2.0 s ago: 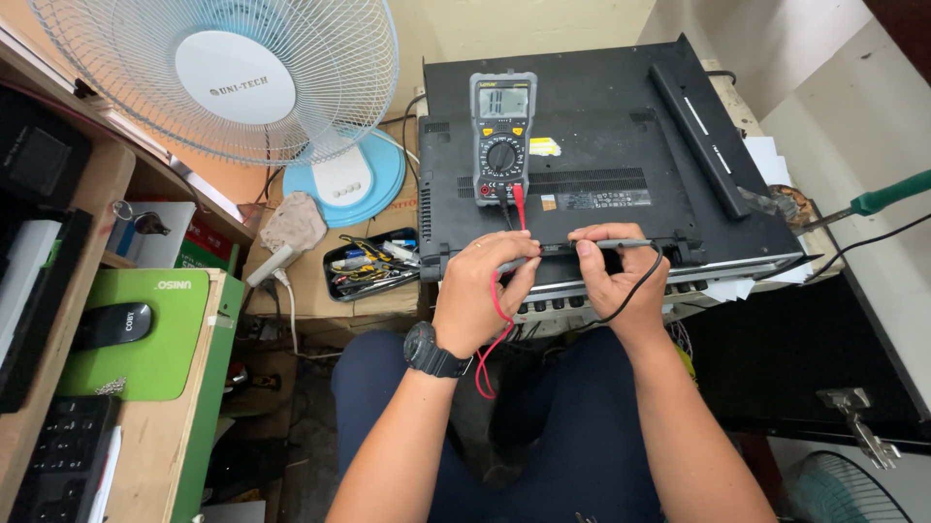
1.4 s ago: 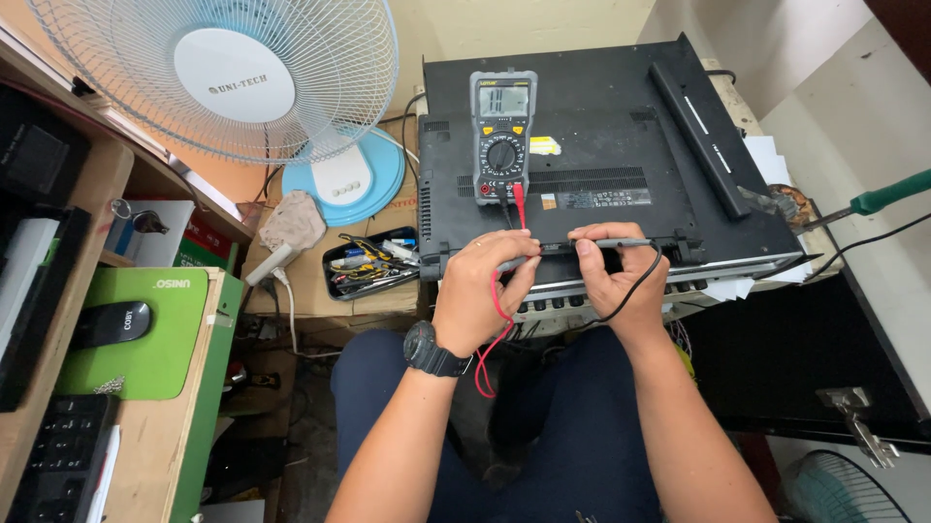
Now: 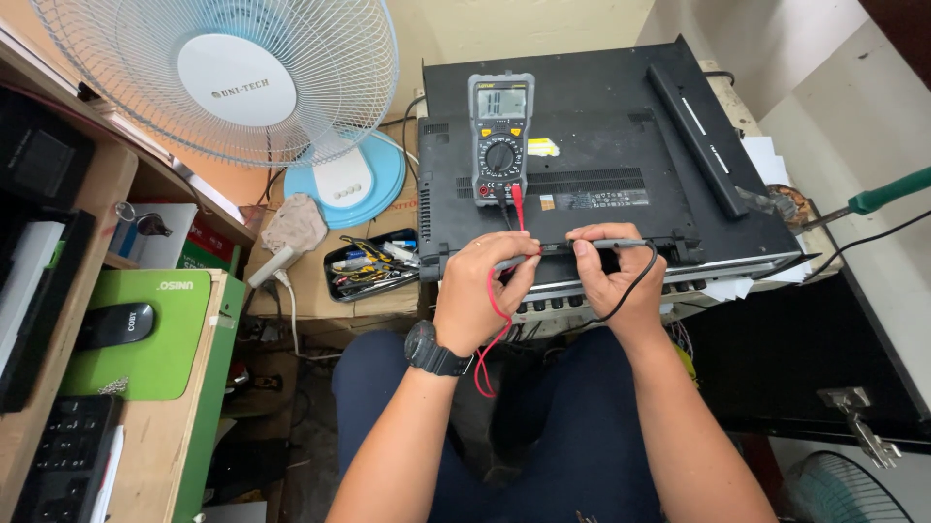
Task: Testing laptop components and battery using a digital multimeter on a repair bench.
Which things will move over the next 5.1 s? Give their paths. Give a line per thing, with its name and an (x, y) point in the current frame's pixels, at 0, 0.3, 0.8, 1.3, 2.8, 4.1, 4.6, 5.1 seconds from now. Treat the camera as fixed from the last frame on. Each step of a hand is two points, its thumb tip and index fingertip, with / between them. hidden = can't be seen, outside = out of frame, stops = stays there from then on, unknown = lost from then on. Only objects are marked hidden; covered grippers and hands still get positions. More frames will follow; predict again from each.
gray multimeter probe with red tip and lead: (512, 261) (512, 263) (510, 264) (459, 291) (556, 332) (615, 279) (644, 262) (612, 255)
gray multimeter probe with black tip and lead: (604, 243) (604, 245) (625, 249) (631, 293) (557, 319) (467, 286) (468, 259) (517, 249)
left hand: (533, 257)/(540, 250) (532, 258)/(540, 251) (533, 263)/(541, 253) (486, 281)/(494, 273) (570, 348)/(591, 317) (466, 279)/(489, 273) (475, 256)/(493, 239) (537, 246)/(540, 236)
right hand: (580, 235)/(586, 237) (580, 237)/(585, 239) (602, 245)/(602, 242) (595, 284)/(598, 271) (580, 332)/(539, 319) (585, 275)/(579, 253) (611, 256)/(616, 250) (580, 245)/(584, 250)

